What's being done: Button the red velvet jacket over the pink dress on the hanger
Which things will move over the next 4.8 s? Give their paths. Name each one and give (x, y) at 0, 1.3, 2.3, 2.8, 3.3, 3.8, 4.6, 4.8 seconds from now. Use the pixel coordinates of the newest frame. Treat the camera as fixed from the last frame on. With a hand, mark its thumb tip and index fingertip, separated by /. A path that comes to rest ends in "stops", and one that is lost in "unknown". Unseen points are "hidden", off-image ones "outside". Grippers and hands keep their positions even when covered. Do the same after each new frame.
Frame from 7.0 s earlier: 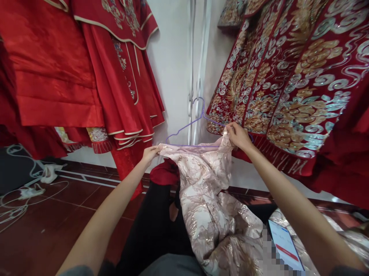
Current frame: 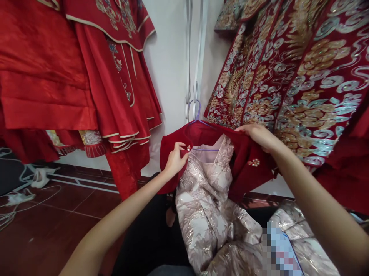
red velvet jacket: (206, 136) (208, 169) (204, 166) (205, 164) (204, 156) (203, 159) stops
left hand: (189, 154)/(186, 147) (192, 153)/(193, 151) (196, 152)/(195, 152) (196, 154)/(198, 148) (189, 153)/(197, 152) (196, 157)/(205, 160) (180, 165)/(175, 160) (181, 164)/(177, 160)
right hand: (242, 132)/(235, 135) (196, 152)/(196, 150) (196, 151)/(199, 147) (199, 149)/(200, 143) (206, 167)/(210, 152) (194, 160)/(194, 155) (189, 163)/(185, 159) (184, 158)/(181, 155)

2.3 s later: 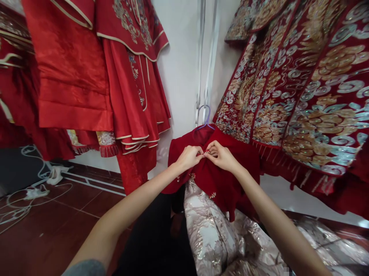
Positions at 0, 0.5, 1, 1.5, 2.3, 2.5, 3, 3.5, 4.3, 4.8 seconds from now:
red velvet jacket: (213, 170) (214, 168) (213, 160) (212, 163) (213, 165) (214, 165) (214, 168) (214, 169) (213, 164) (212, 168)
left hand: (204, 156)/(204, 156) (205, 157)/(207, 152) (198, 156)/(206, 156) (205, 160)/(214, 165) (188, 168)/(183, 164) (189, 168)/(185, 163) (189, 167)/(186, 162) (188, 166)/(186, 163) (183, 175)/(182, 176) (186, 186)/(186, 184)
right hand: (205, 155)/(208, 151) (208, 153)/(209, 147) (215, 172)/(219, 157) (203, 163)/(203, 158) (198, 166)/(194, 163) (193, 162)/(189, 159) (191, 166)/(189, 162) (190, 164)/(189, 163) (207, 174)/(205, 174) (200, 193)/(198, 188)

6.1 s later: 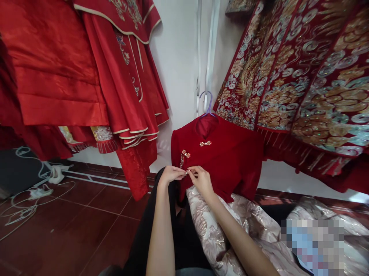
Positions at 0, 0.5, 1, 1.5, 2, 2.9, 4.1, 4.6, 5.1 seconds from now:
pink brocade dress: (208, 218) (208, 218) (208, 218) (208, 218) (208, 218) (208, 218) (208, 218) (219, 193) (218, 194)
red velvet jacket: (216, 158) (214, 157) (215, 158) (215, 156) (216, 156) (221, 152) (229, 149) (214, 126) (211, 129)
left hand: (188, 174)/(186, 173) (185, 176)/(186, 174) (191, 176)/(188, 175) (191, 166)/(189, 164) (189, 154)/(190, 156) (202, 147)/(200, 141) (203, 145)/(200, 144) (190, 125)/(190, 131) (182, 136)/(182, 137)
right hand: (189, 171)/(187, 170) (197, 171)/(195, 171) (192, 176)/(191, 174) (193, 176)/(193, 174) (198, 180)/(197, 178) (213, 186)/(210, 184) (199, 137)/(211, 136) (244, 134)/(243, 125) (247, 136)/(249, 136)

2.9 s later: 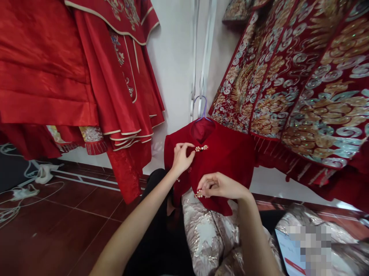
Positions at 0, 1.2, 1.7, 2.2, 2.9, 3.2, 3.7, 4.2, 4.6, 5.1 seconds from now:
pink brocade dress: (205, 221) (205, 221) (203, 205) (205, 205) (202, 203) (205, 207) stops
red velvet jacket: (210, 161) (217, 158) (202, 134) (201, 136) (241, 211) stops
left hand: (195, 152)/(193, 147) (196, 150)/(193, 150) (183, 130)/(183, 135) (175, 140)/(175, 141) (160, 139)/(159, 139) (164, 158)/(167, 162) (181, 145)/(181, 145) stops
right hand: (202, 195)/(200, 192) (192, 142)/(204, 141) (236, 140)/(236, 131) (239, 143)/(242, 143) (250, 147)/(250, 148) (245, 168)/(244, 170) (256, 157)/(254, 155) (267, 158)/(265, 156) (264, 156)/(263, 156) (227, 132)/(224, 132)

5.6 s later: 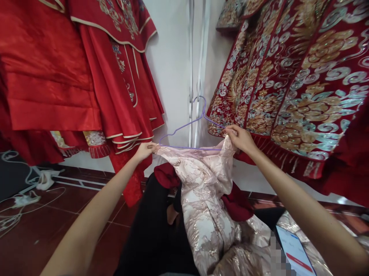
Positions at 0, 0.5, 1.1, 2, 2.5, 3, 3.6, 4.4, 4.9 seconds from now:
red velvet jacket: (236, 203) (236, 203) (236, 203) hidden hidden (167, 174) (168, 162) (200, 139) (202, 142)
left hand: (161, 148)/(159, 147) (159, 146)/(160, 144) (174, 141)/(172, 138) unknown
right hand: (227, 130)/(225, 130) (227, 130)/(224, 129) (231, 141)/(230, 138) unknown

